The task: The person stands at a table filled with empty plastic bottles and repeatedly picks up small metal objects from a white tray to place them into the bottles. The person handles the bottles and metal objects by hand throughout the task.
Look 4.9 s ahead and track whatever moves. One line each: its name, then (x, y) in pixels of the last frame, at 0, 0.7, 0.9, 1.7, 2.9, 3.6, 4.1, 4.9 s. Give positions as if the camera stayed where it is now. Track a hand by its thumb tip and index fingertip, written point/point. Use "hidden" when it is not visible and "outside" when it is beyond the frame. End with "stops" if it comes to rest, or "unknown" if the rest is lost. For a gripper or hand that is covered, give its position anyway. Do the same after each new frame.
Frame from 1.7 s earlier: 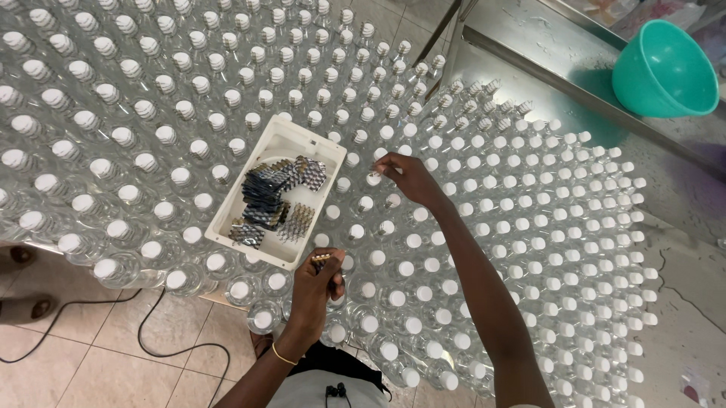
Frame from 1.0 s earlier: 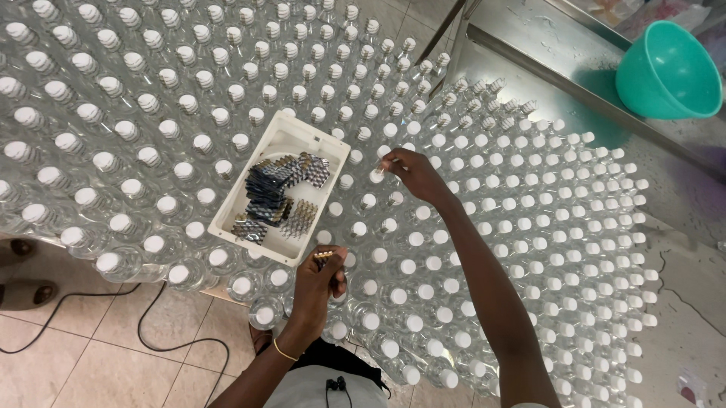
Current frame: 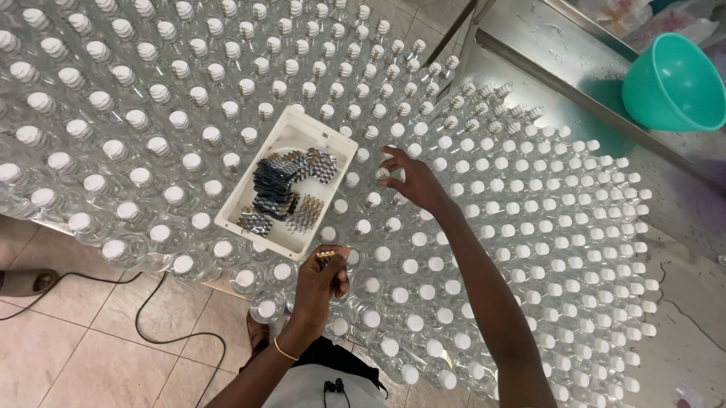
bunch of patterned foil sleeves: (327, 257) (330, 264) (327, 264) (327, 286) (339, 275) (339, 277) (339, 279) (337, 286)
patterned foil neck sleeve: hidden hidden (351, 263) (428, 238) (430, 231) (424, 236) (424, 239) (421, 241)
left hand: (345, 252)/(344, 258) (334, 256)/(344, 255) (341, 261)/(345, 262) (346, 287)/(340, 296) (354, 278)/(349, 287) (351, 279)/(346, 289) (355, 280)/(350, 287) (350, 286)/(348, 294)
right hand: (381, 183)/(380, 151) (392, 189)/(393, 179) (357, 264)/(361, 249) (434, 245)/(436, 238) (437, 235)/(433, 228) (436, 236)/(432, 239) (423, 245)/(424, 240) (352, 313)/(363, 283)

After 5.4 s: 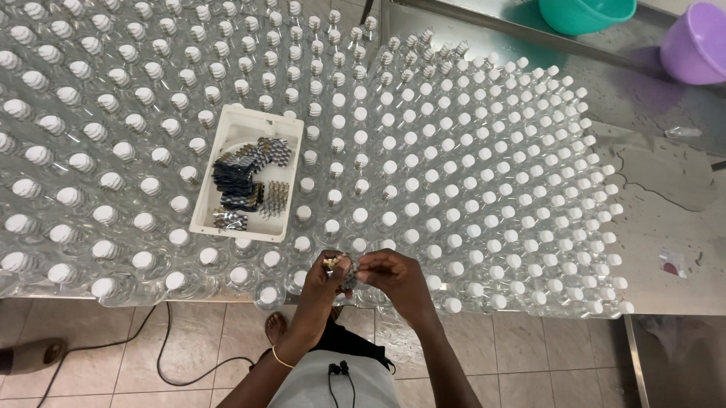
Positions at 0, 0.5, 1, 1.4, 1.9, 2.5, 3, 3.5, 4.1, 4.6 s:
patterned foil neck sleeve: (351, 275) (360, 263) (385, 202) (374, 204) (366, 212) (362, 216) stops
patterned foil neck sleeve: hidden hidden hidden hidden hidden hidden (346, 268) (394, 239) (398, 207) (394, 217)
left hand: (347, 262)/(349, 266) (355, 252)/(349, 259) (343, 243)/(336, 252) (337, 243)/(332, 252) (341, 243)/(335, 251) (337, 250)/(332, 257) (341, 255)/(336, 264) (349, 257)/(344, 266) (348, 247)/(343, 257) (351, 248)/(345, 258)
right hand: (358, 277)/(359, 262) (366, 258)/(372, 245) (377, 202)/(375, 197) (373, 202)/(371, 195) (364, 219)/(363, 215) (362, 222)/(363, 215) (345, 270)/(357, 261) (390, 239)/(394, 233) (403, 206)/(396, 200) (396, 219)/(391, 204)

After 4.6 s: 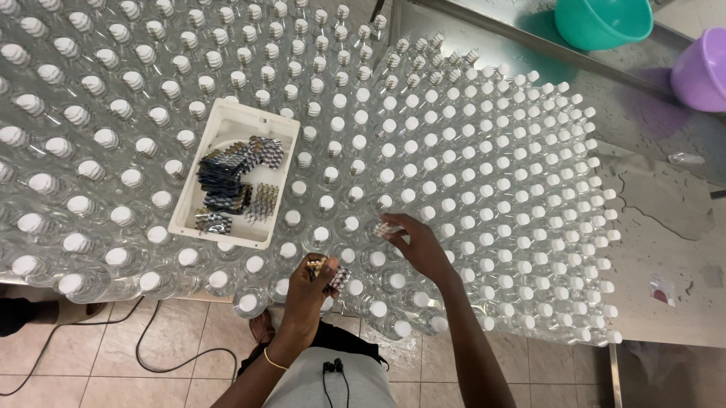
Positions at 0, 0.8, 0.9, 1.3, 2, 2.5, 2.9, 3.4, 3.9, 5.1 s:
bunch of patterned foil sleeves: (323, 270) (313, 276) (313, 279) (323, 288) (319, 273) (339, 276) (344, 272) (341, 272) (334, 284) (308, 325)
patterned foil neck sleeve: hidden (334, 286) (335, 285) (351, 290) (386, 252) (382, 245) (383, 250) (380, 255) stops
left hand: (335, 261)/(328, 271) (331, 269)/(323, 282) (333, 273)/(324, 286) (341, 288)/(345, 280) (341, 268)/(338, 275) (364, 274)/(356, 280) (369, 269)/(362, 279) (364, 269)/(356, 277) (353, 278)/(346, 287) (335, 324)/(340, 303)
right hand: (386, 233)/(382, 217) (340, 286)/(347, 266) (332, 293)/(342, 271) (356, 293)/(365, 279) (390, 254)/(394, 245) (388, 245)/(386, 240) (389, 248)/(383, 243) (376, 266)/(380, 252) (371, 268)/(370, 251) (368, 282)/(369, 276)

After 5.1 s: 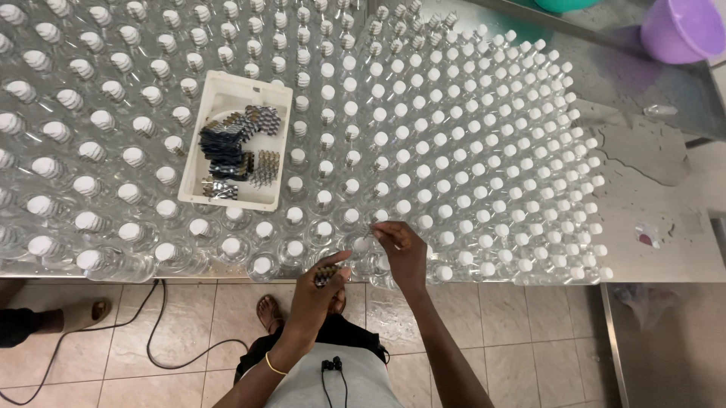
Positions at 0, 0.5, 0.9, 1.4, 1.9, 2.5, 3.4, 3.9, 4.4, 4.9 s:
bunch of patterned foil sleeves: (324, 275) (357, 267) (358, 269) (334, 284) (331, 285) (349, 269) (369, 261) (362, 278) (370, 284) (373, 288)
patterned foil neck sleeve: hidden hidden hidden hidden hidden (373, 265) (395, 250) (388, 256) stops
left hand: (350, 270)/(351, 254) (379, 266)/(356, 236) (378, 268)/(347, 239) (341, 281)/(345, 256) (338, 281)/(345, 260) (357, 260)/(365, 254) (386, 256)/(387, 250) (379, 275)/(371, 254) (388, 278)/(374, 250) (389, 281)/(376, 251)
right hand: (375, 233)/(376, 228) (370, 247)/(367, 236) (367, 249)/(361, 231) (369, 248)/(360, 232) (366, 253)/(357, 231) (381, 260)/(382, 250) (399, 254)/(408, 241) (396, 250)/(392, 245) (398, 249)/(389, 239) (398, 249)/(387, 238)

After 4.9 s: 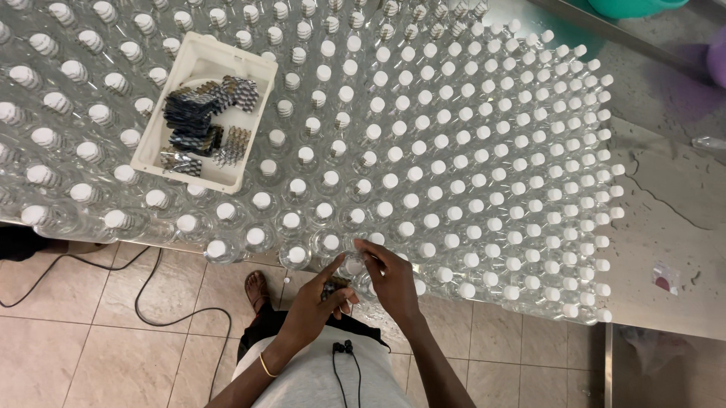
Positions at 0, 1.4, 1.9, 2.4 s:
bunch of patterned foil sleeves: (331, 292) (337, 276) (332, 278) (333, 283)
right hand: (366, 256)/(357, 241) (358, 270)/(351, 248) (356, 275)/(358, 256) (355, 276)/(357, 256)

